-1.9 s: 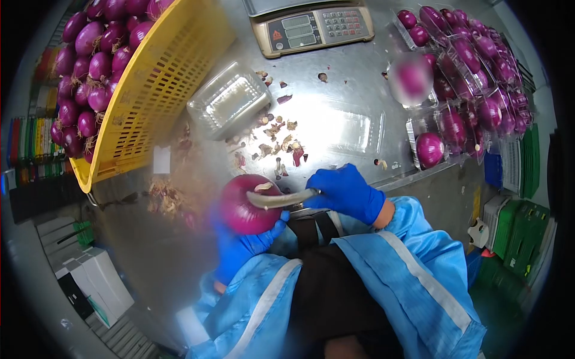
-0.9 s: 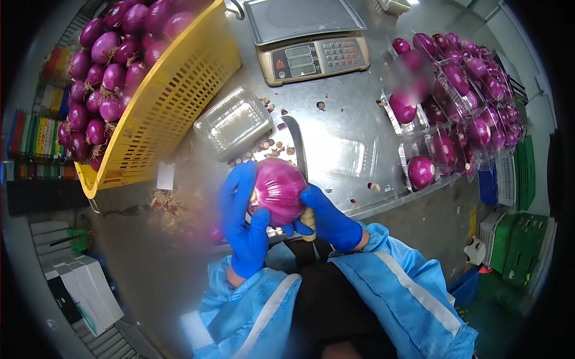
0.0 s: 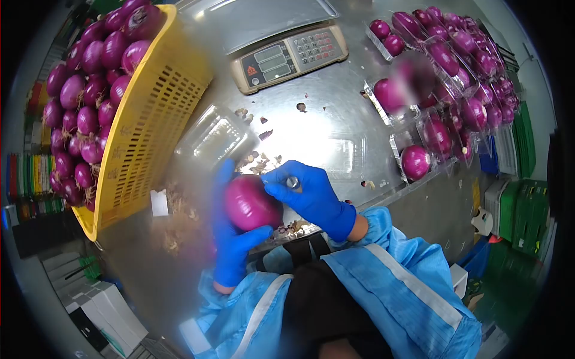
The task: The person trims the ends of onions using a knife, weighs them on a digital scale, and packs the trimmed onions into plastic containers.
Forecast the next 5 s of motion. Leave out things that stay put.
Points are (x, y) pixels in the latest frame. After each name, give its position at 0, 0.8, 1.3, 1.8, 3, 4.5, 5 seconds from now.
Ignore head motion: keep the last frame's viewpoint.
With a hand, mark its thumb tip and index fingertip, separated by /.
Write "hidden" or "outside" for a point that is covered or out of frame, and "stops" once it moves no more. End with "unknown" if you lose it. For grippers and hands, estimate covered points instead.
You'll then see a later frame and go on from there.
curved knife: (289, 182) (275, 209) (277, 215) (379, 154) (402, 126) (387, 172) (405, 183)
large red onion: (253, 204) (256, 17) (253, 21) (256, 24) (351, 99) (364, 39) (361, 41)
clear plastic tray: (331, 156) (331, 156) (331, 156) (331, 156) (352, 110) (369, 47) (366, 50)
left hand: (270, 230)/(229, 171) (265, 18)/(234, 5) (263, 27)/(228, 2) (264, 32)/(245, 11) (336, 102)/(331, 87) (355, 32)/(336, 22) (354, 24)/(329, 18)
right hand: (267, 192)/(269, 176) (282, 223)/(281, 214) (285, 227)/(294, 223) (374, 167)/(385, 154) (386, 139)/(383, 131) (380, 173)/(373, 167) (398, 186)/(392, 179)

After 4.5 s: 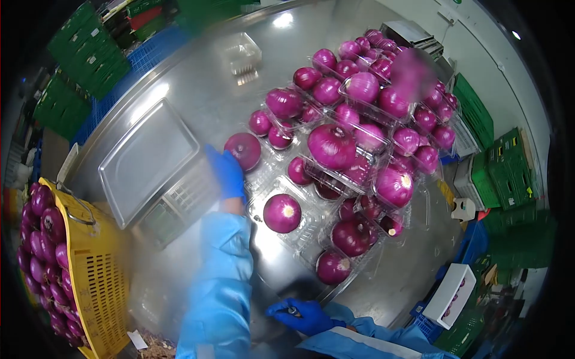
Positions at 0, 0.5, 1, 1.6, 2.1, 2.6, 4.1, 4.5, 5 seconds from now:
curved knife: (287, 311) (305, 319) (275, 319) (217, 351) outside (226, 350) outside (198, 353) outside
left hand: (228, 150)/(207, 145) (221, 144)/(199, 143) (161, 272)/(153, 256) (158, 329)/(154, 324) (224, 313)/(224, 313) (71, 322)/(52, 312) outside outside outside
right hand: (278, 317)/(273, 308) (296, 327)/(291, 319) (272, 336)/(267, 331) outside/(222, 357) outside outside/(221, 356) outside outside/(215, 356) outside

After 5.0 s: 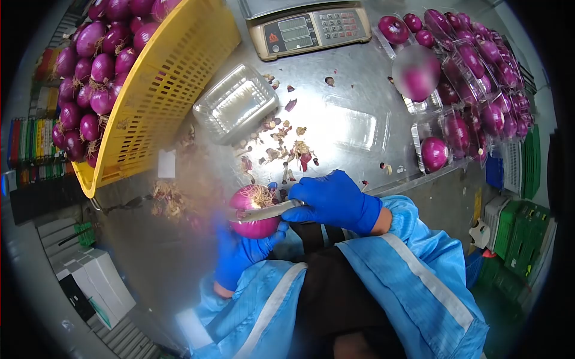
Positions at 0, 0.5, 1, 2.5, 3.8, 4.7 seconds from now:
curved knife: (271, 212) (297, 194) (279, 227) (372, 113) (286, 169) (273, 216)
red onion: (254, 212) (229, 230) (262, 230) (367, 129) (371, 126) (371, 126)
red onion: hidden hidden hidden hidden (200, 153) (230, 221)
left hand: (212, 210)/(265, 195) (202, 224)/(244, 206) (230, 215)/(281, 213) (341, 174)/(345, 147) (196, 175)/(195, 120) (194, 226)/(229, 200)
right hand: (288, 221)/(297, 199) (312, 210)/(313, 203) (300, 231)/(299, 210) (375, 134)/(381, 113) (304, 185)/(302, 159) (288, 224)/(292, 208)

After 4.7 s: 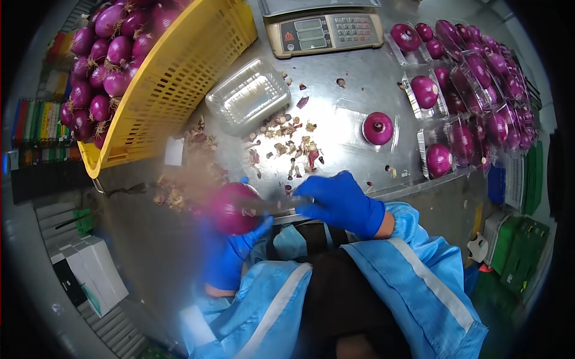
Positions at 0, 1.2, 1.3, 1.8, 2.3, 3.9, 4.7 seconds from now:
curved knife: (280, 205) (391, 148) (404, 137) (392, 146) (473, 118) hidden (512, 52)
red onion: (377, 128) (377, 128) (377, 128) (377, 132) (449, 89) hidden hidden
red onion: (235, 208) (330, 141) (342, 132) (342, 130) (412, 61) hidden (503, 42)
clear plastic tray: (367, 127) (367, 127) (367, 127) (361, 130) (430, 80) hidden (506, 48)
left hand: (199, 210)/(236, 189) (345, 165)/(327, 115) (353, 154)/(342, 109) (339, 144)/(331, 121) (408, 91)/(395, 54) unknown
right hand: (295, 213)/(300, 199) (381, 161)/(386, 152) (390, 157)/(400, 147) (384, 148)/(386, 145) (458, 117)/(457, 116) unknown

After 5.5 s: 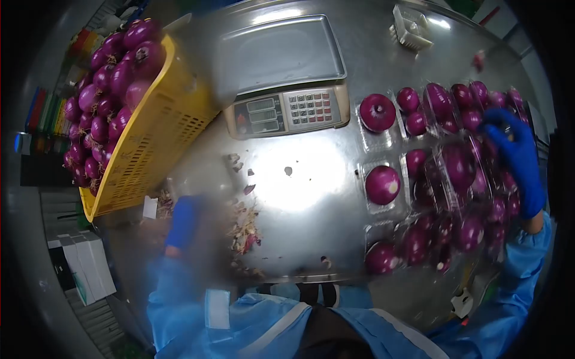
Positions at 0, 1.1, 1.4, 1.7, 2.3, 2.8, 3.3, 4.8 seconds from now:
curved knife: (499, 112) (330, 229) (283, 225) (237, 236) (175, 290) (184, 283) (186, 301) (200, 251)
red onion: hidden hidden (127, 71) (86, 132) (183, 283) (173, 278) (180, 301) (197, 268)
left hand: (201, 207)/(204, 196) (98, 133)/(81, 111) (124, 90)/(120, 56) (89, 156)/(63, 126) (158, 292)/(182, 266) (160, 297)/(161, 259) (147, 303)/(184, 286) (175, 278)/(191, 257)
right hand: (490, 129)/(487, 116) (325, 246)/(340, 243) (277, 247)/(292, 236) (231, 257)/(242, 246) (188, 299)/(191, 287) (192, 293)/(202, 286) (199, 297)/(204, 288) (194, 276)/(200, 260)

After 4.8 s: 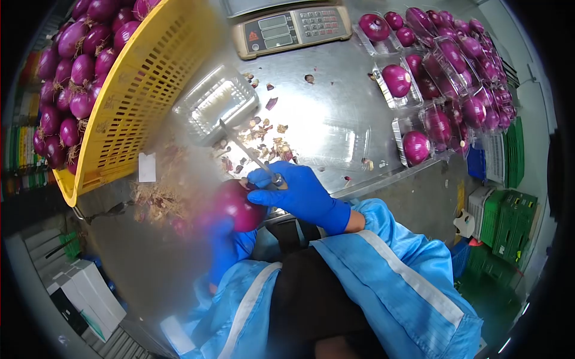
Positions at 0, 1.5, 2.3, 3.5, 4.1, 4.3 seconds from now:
curved knife: (256, 159) (352, 126) (304, 132) (244, 248) (245, 243) (245, 238)
red onion: (239, 206) (346, 148) stops
red onion: hidden hidden (103, 29) (217, 226) (228, 241) (231, 243)
left hand: (225, 216)/(232, 187) (280, 153)/(282, 122) (127, 41)/(91, 10) (182, 228)/(214, 207) (194, 232)/(231, 219) (197, 231)/(238, 222)
right hand: (255, 198)/(254, 176) (352, 154)/(367, 119) (311, 155)/(310, 136) (269, 246)/(270, 228) (269, 242)/(268, 220) (266, 240)/(259, 218)

